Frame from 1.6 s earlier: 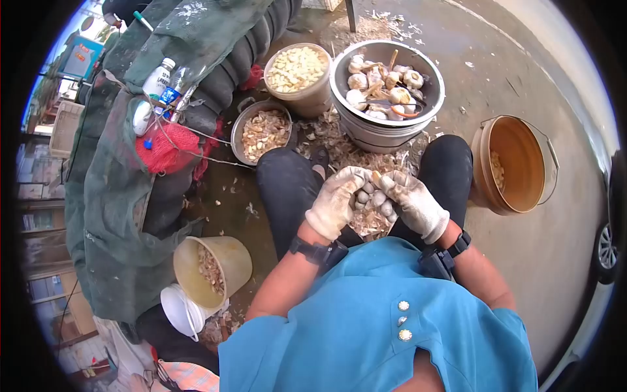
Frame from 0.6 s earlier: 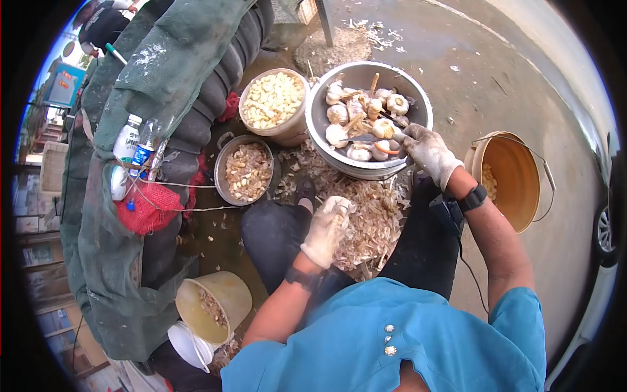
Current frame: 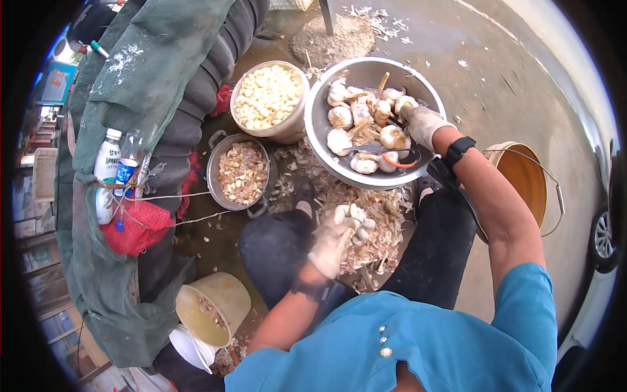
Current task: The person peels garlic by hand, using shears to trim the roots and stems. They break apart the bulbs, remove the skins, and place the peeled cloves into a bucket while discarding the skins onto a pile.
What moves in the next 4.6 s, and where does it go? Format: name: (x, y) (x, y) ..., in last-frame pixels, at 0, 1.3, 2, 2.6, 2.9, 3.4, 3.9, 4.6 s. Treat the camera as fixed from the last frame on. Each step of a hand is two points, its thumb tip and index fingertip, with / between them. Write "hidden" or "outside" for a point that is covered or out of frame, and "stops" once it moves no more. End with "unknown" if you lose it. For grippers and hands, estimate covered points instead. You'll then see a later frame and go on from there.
handful of garlic cloves: (354, 221) (340, 251) (346, 279) (343, 291) (342, 289) (346, 295) (345, 292) (343, 289)
small black knife: (421, 104) (359, 256) (359, 282) (356, 290) stops
left hand: (356, 218)/(362, 216) (344, 255)/(342, 241) (349, 284)/(351, 268) (335, 285)/(347, 268) (329, 284)/(340, 264) (341, 293)/(351, 278) (331, 284)/(346, 274) (333, 281)/(347, 269)
right hand: (412, 127)/(408, 120) (373, 261)/(365, 254) (368, 289)/(359, 280) (366, 291)/(360, 279) (370, 297)/(366, 288) (373, 286)/(366, 275) (368, 286)/(360, 278) (366, 291)/(362, 280)

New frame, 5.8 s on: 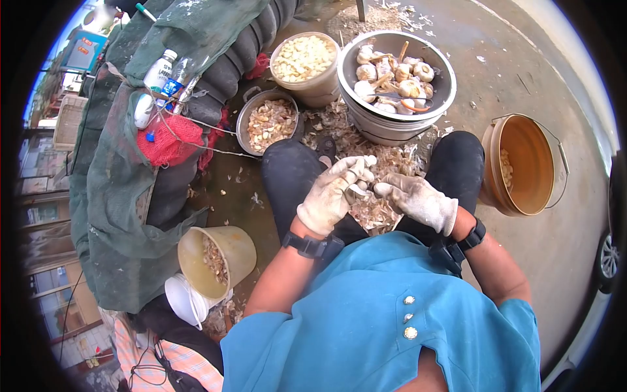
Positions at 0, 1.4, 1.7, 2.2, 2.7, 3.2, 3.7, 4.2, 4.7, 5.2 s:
handful of garlic cloves: (366, 183) (509, 158) hidden hidden hidden hidden hidden hidden hidden hidden
small black knife: (377, 184) (522, 144) (519, 154) (431, 80) (437, 72) stops
orange-handled shears: (404, 102) (404, 102) (404, 102) (404, 102) (404, 102) (404, 102) (404, 102) (396, 109) (385, 123) (387, 150)
garlic bulb with long stem: (364, 91) (364, 91) (364, 91) (364, 91) (364, 91) (365, 83) (355, 93) (349, 100) (344, 119) (348, 146)
left hand: (353, 168)/(368, 159) (373, 165)/(379, 164) (363, 153)/(369, 151) (371, 129)/(372, 133) (370, 115)/(374, 120) (352, 95)/(358, 101) (358, 92)/(353, 79) (331, 78)/(351, 84) (317, 89)/(347, 103) (348, 146)/(350, 141)
right hand: (382, 189)/(378, 188) (513, 137)/(509, 140) (510, 149)/(510, 157) (430, 81)/(437, 79) (393, 74)/(390, 73) (383, 71)/(384, 73) (376, 74)/(373, 76) (402, 107)/(394, 92) (381, 117)/(376, 116) (385, 151)/(377, 151)

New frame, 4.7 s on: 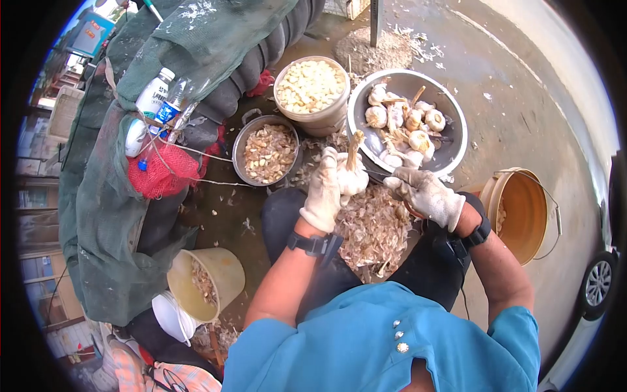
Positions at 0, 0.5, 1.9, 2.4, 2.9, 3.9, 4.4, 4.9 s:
orange-handled shears: (394, 186) (392, 220) (395, 255) (381, 270) (410, 235) (397, 261) (406, 282) (388, 273)
garlic bulb with long stem: (352, 178) (352, 207) (372, 246) (367, 236) (350, 231) (364, 257) (372, 254) (358, 228)
left hand: (329, 149)/(358, 165) (354, 211)/(357, 208) (363, 229)/(382, 239) (353, 214)/(374, 219) (343, 214)/(363, 218) (368, 227)/(382, 244) (368, 230)/(389, 241) (353, 215)/(370, 213)
right hand: (392, 186)/(387, 182) (393, 227)/(384, 224) (379, 255)/(379, 251) (361, 281)/(357, 270) (399, 239)/(397, 230) (384, 272)/(383, 258) (390, 257)/(385, 265) (370, 288)/(369, 267)

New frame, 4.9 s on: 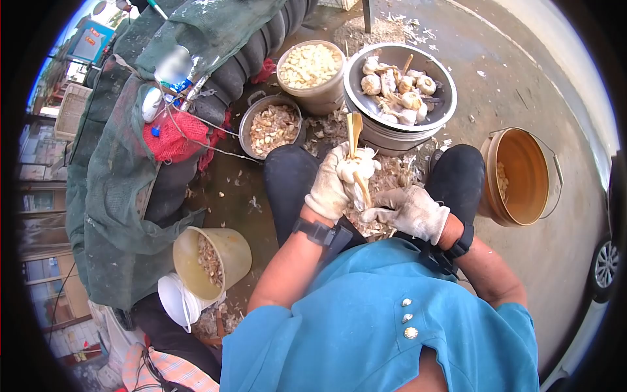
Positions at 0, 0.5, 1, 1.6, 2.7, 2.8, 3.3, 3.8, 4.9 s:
orange-handled shears: (390, 210) (400, 180) (401, 198) (410, 211) (399, 188) (404, 180) (400, 197) (394, 207) (421, 192)
garlic bulb with long stem: (358, 169) (359, 188) (361, 205) (374, 185) (346, 154) (348, 155) (364, 177) (361, 172) (342, 154)
left hand: (351, 150)/(366, 150) (347, 157)/(365, 160) (368, 182)/(381, 188) (365, 163)/(385, 172) (331, 133)/(358, 136) (332, 136)/(358, 138) (362, 155)/(376, 154) (346, 147)/(371, 148) (323, 138)/(343, 133)
right hand: (372, 221)/(371, 204) (392, 176)/(395, 178) (384, 202)/(389, 194) (389, 173)/(387, 191) (387, 189)/(392, 189) (392, 182)/(406, 183) (369, 172)/(364, 154) (385, 152)/(381, 157) (410, 148)/(408, 160)

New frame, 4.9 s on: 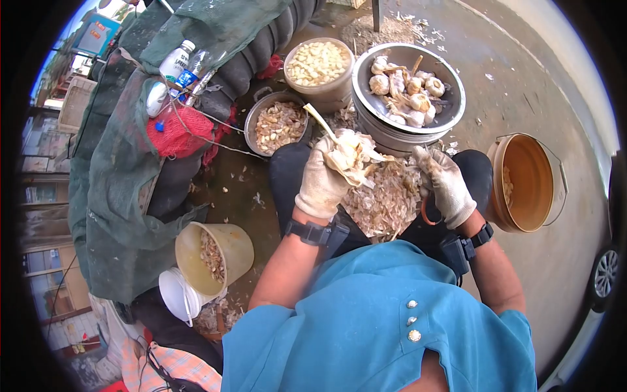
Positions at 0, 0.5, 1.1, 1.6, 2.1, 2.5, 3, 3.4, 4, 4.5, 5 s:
orange-handled shears: (427, 196) (408, 113) (428, 116) stops
garlic bulb with long stem: (350, 156) (347, 135) (359, 134) (357, 156) (350, 170) (348, 177) (345, 192) (359, 198) (357, 186) (332, 162) (337, 167)
small cluster of garlic cloves: hidden hidden hidden hidden hidden hidden (379, 170) (383, 170) (389, 171) (408, 146) (272, 83)
left hand: (331, 138)/(351, 134) (344, 129)/(346, 112) (370, 143)/(368, 127) (367, 153)/(364, 135) (344, 159)/(355, 148) (329, 156)/(347, 152) (339, 166)/(351, 163) (371, 182)/(379, 178) (345, 162)/(357, 162) (317, 142)/(336, 141) (324, 144)/(341, 142)
right hand: (419, 152)/(417, 164) (397, 111)/(401, 105) (354, 146)/(369, 131) (354, 150)/(358, 139) (360, 146)/(362, 162) (369, 146)/(359, 163) (383, 146)/(375, 155) (368, 166)/(371, 171) (391, 147)/(380, 152) (411, 134)/(393, 145) (316, 63)/(309, 76)

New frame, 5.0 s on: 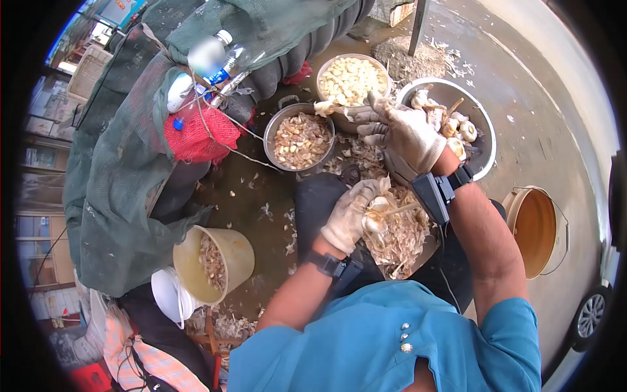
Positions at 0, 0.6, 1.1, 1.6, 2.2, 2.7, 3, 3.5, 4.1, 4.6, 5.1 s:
small black knife: (479, 135) (479, 135) (479, 135) (479, 135) (479, 135) (479, 135) (479, 135) (479, 135) (479, 135) (479, 133) (467, 170)
garlic bulb with long stem: (377, 211) (382, 215) (396, 231) (403, 237) (400, 245) (402, 241) (406, 237) (412, 233) (415, 217) (413, 208) (408, 217)
left hand: (369, 185)/(383, 185) (389, 201)/(394, 192) (403, 220)/(408, 209) (412, 229)/(413, 212) (399, 225)/(410, 219) (408, 226)/(412, 220) (417, 226)/(419, 218) (426, 227)/(424, 226) (420, 202)/(424, 205) (417, 192)/(422, 194) (409, 196)/(418, 193)
right hand: (380, 98)/(366, 108) (397, 196)/(397, 203) (409, 213)/(408, 224) (417, 216)/(411, 222) (431, 213)/(420, 218) (420, 231)/(421, 226) (418, 231)/(417, 223) (426, 231)/(422, 200) (476, 153)/(476, 147) (463, 136)/(471, 135) (471, 184)/(464, 175)

